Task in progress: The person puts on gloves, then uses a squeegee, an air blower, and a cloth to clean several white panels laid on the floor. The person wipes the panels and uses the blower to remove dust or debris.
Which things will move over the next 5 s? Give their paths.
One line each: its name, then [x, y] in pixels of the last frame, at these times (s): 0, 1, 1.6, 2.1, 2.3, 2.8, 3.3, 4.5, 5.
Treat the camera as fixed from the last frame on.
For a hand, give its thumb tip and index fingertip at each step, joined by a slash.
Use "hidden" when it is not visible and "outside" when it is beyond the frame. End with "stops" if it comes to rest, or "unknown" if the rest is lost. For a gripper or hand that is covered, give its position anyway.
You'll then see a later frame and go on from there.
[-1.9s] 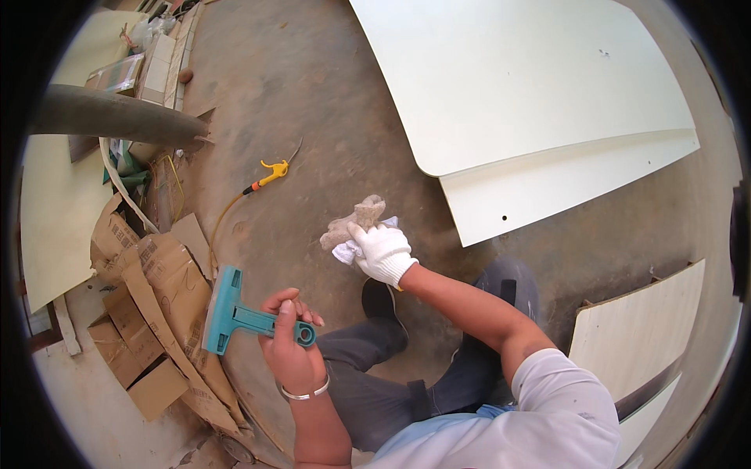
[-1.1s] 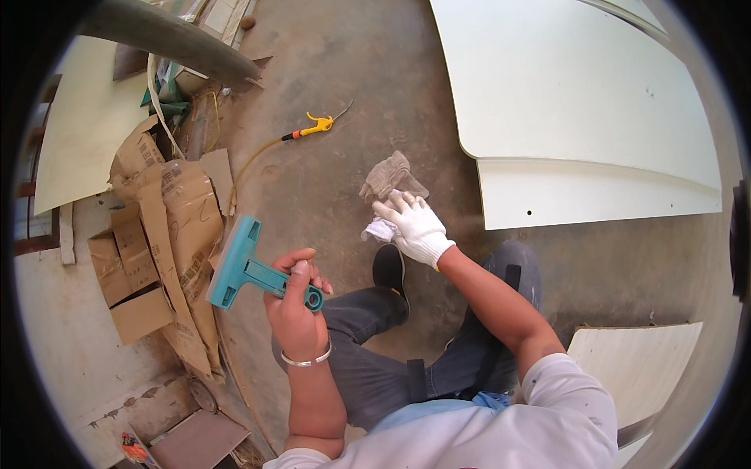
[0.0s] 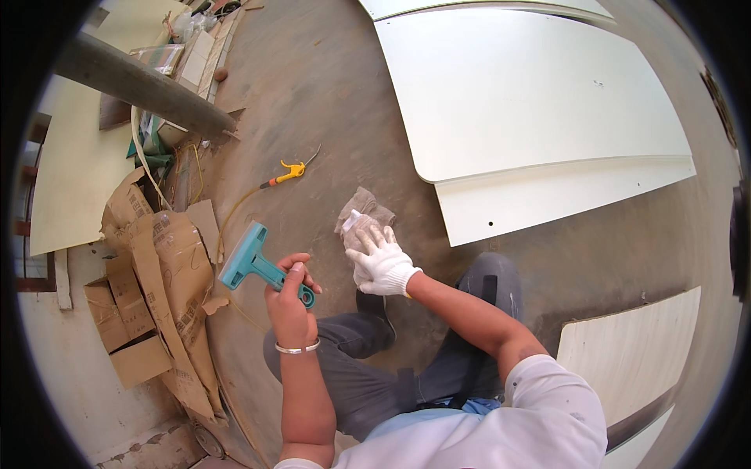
teal scraper squeegee: [258, 264] [264, 259] [270, 244] [366, 171] [398, 137] [374, 159] [371, 158] [336, 136] [258, 204]
whitish cloth with white edge: [361, 234] [372, 251] stops
large white panel with rounded corner: [540, 94] [549, 94] [543, 145] [552, 154] [548, 157] [541, 150] [550, 153] [565, 158] [549, 153]
left hand: [299, 263]/[305, 255] [312, 260]/[318, 252] [319, 247]/[327, 239] [397, 199]/[404, 195] [408, 161]/[411, 158] [396, 172]/[395, 175] [391, 169]/[393, 170] [354, 152]/[358, 147] [279, 212]/[279, 216]
right hand: [369, 274]/[358, 245] [425, 167]/[423, 165] [446, 257]/[445, 252] [458, 306]/[457, 300] [490, 284]/[489, 280] [571, 239]/[568, 236] [567, 244]/[567, 240] [564, 239]/[560, 246] [571, 241]/[560, 244]

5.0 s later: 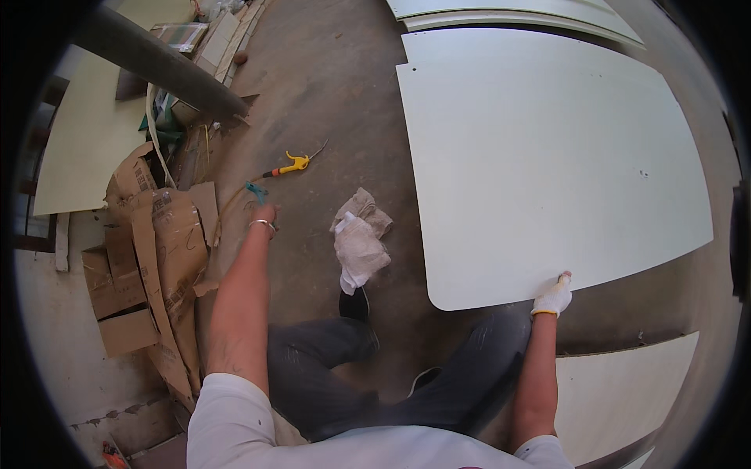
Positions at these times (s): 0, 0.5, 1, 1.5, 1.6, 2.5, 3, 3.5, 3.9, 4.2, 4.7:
teal scraper squeegee: [257, 193] [310, 245] [330, 253] [327, 247] [327, 249] [325, 257] stops
large white panel with rounded corner: [557, 176] [550, 172] [559, 161] [561, 157] [559, 162] [551, 187] [554, 166] [562, 163] [566, 167] [558, 170] [558, 170]
yellow air blow gun with hose: [297, 164] [297, 164] [297, 164] [297, 164] [297, 164] [285, 167] [358, 165] [469, 217] [473, 211] [482, 217] [482, 215]
left hand: [278, 203]/[278, 207] [315, 259]/[308, 260] [338, 270]/[329, 265] [343, 266]/[335, 255] [336, 264]/[328, 255] [274, 173]/[274, 154] [337, 170]/[334, 162] [447, 216]/[441, 213] [456, 209]/[448, 206] [466, 215]/[458, 212] [459, 212]/[454, 209]
right hand: [569, 270]/[557, 271] [578, 269]/[571, 275] [586, 270]/[578, 282] [590, 275]/[585, 289] [590, 277]/[586, 291] [580, 283]/[588, 295] [565, 269]/[577, 286] [554, 263]/[571, 279] [547, 264]/[574, 267] [501, 247]/[511, 227] [528, 221]/[536, 202]

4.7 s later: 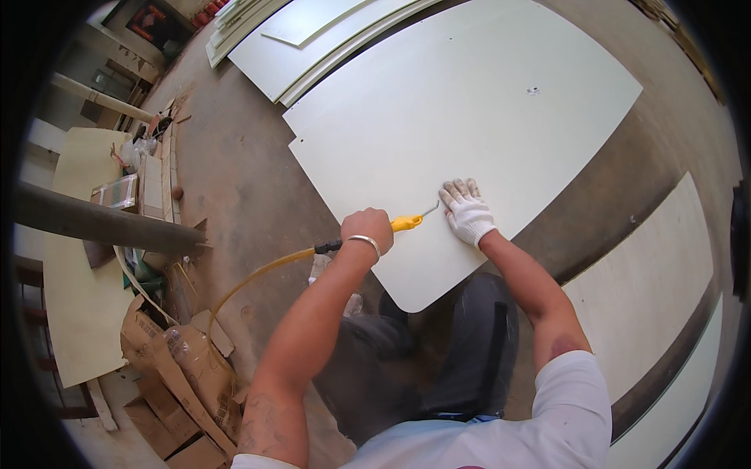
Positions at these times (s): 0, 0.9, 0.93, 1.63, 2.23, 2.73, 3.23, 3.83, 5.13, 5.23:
yellow air blow gun with hose: [404, 223] [415, 214] [415, 213] [419, 188] [355, 188] [381, 176] [302, 196] [286, 156] [423, 59] [424, 51]
left hand: [379, 232]/[376, 233] [390, 222]/[388, 225] [390, 221]/[388, 224] [394, 200]/[390, 204] [340, 202]/[335, 205] [365, 190]/[361, 193] [291, 211]/[289, 214] [275, 169]/[277, 174] [417, 67]/[412, 73] [417, 60]/[412, 65]
right hand: [453, 201]/[451, 182] [457, 194]/[462, 173] [462, 187]/[470, 165] [454, 158]/[451, 141] [481, 104]/[492, 92] [437, 164]/[427, 149] [472, 223]/[465, 200] [477, 221]/[470, 195] [543, 124]/[541, 108] [543, 123]/[541, 107]

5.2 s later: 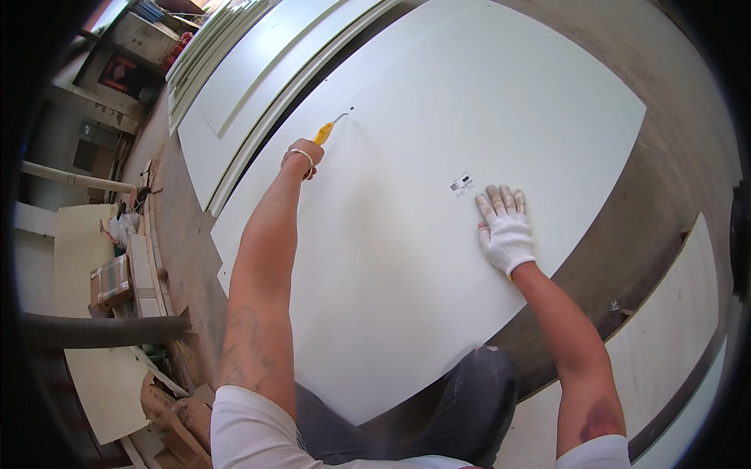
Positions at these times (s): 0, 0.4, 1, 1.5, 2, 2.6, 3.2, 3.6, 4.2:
yellow air blow gun with hose: [324, 134] [329, 124] [233, 243] [272, 352] [277, 340] [265, 347] [281, 338] [432, 392] [586, 271]
clear plastic bottle with yellow cap: hidden hidden hidden [287, 427] [335, 393] [303, 412] [294, 420] stops
left hand: [312, 155]/[312, 160] [317, 139]/[314, 145] [230, 277]/[220, 260] [275, 366]/[251, 354] [366, 384]/[363, 371] [324, 396]/[320, 389] [287, 427]/[284, 426] [270, 439]/[244, 435] [325, 455]/[322, 453]
right hand: [484, 223]/[483, 196] [486, 223]/[485, 194] [506, 197]/[498, 173] [267, 366]/[265, 350] [272, 343]/[269, 329] [261, 348]/[257, 342] [270, 334]/[260, 325] [420, 385]/[406, 381] [574, 251]/[577, 253]

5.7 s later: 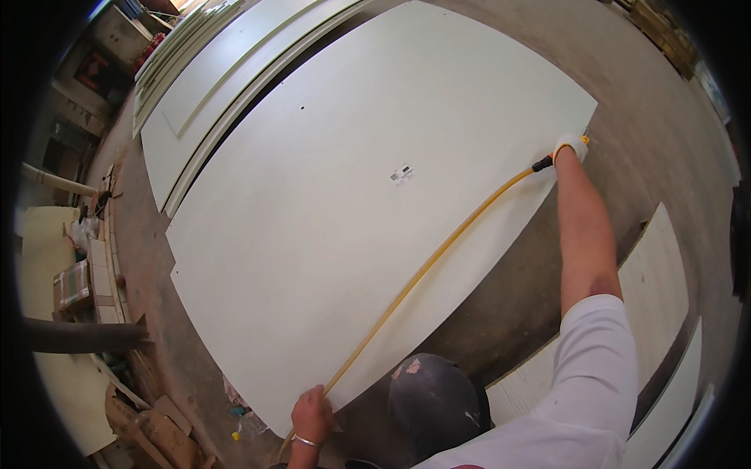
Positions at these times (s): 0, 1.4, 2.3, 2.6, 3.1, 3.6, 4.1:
yellow air blow gun with hose: [583, 142] [505, 209] [344, 314] [442, 229] [257, 262] [463, 97] [327, 129]
left hand: [328, 404]/[322, 389] [347, 408]/[343, 406] [348, 403]/[345, 391] [328, 397]/[321, 371] [322, 390]/[308, 368] [327, 392]/[309, 368] [324, 396]/[307, 373]
right hand: [558, 139]/[558, 143] [500, 211]/[502, 217] [348, 327]/[356, 308] [432, 242]/[449, 236] [257, 275]/[275, 260] [450, 109]/[471, 109] [324, 143]/[347, 136]

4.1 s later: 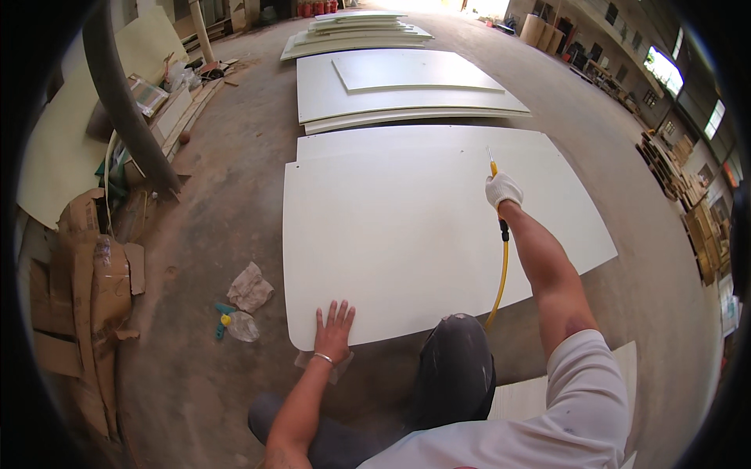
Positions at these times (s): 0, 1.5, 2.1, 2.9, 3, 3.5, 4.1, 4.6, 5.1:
yellow air blow gun with hose: [494, 171] [492, 176] [396, 214] [464, 308] [457, 312] [469, 314] [566, 295] [490, 296] [485, 262]
left hand: [343, 340]/[352, 308] [344, 338]/[355, 308] [344, 337]/[355, 307] [347, 337]/[356, 304] [349, 340]/[355, 304] [349, 340]/[354, 304] [350, 343]/[372, 321] [356, 345]/[370, 318] [365, 352]/[360, 330]
right hand: [490, 176]/[497, 182] [486, 180]/[492, 187] [400, 222]/[408, 218] [470, 317]/[472, 307] [462, 324]/[462, 317] [476, 327]/[479, 317] [560, 302]/[562, 308] [490, 302]/[494, 296] [479, 268]/[480, 267]

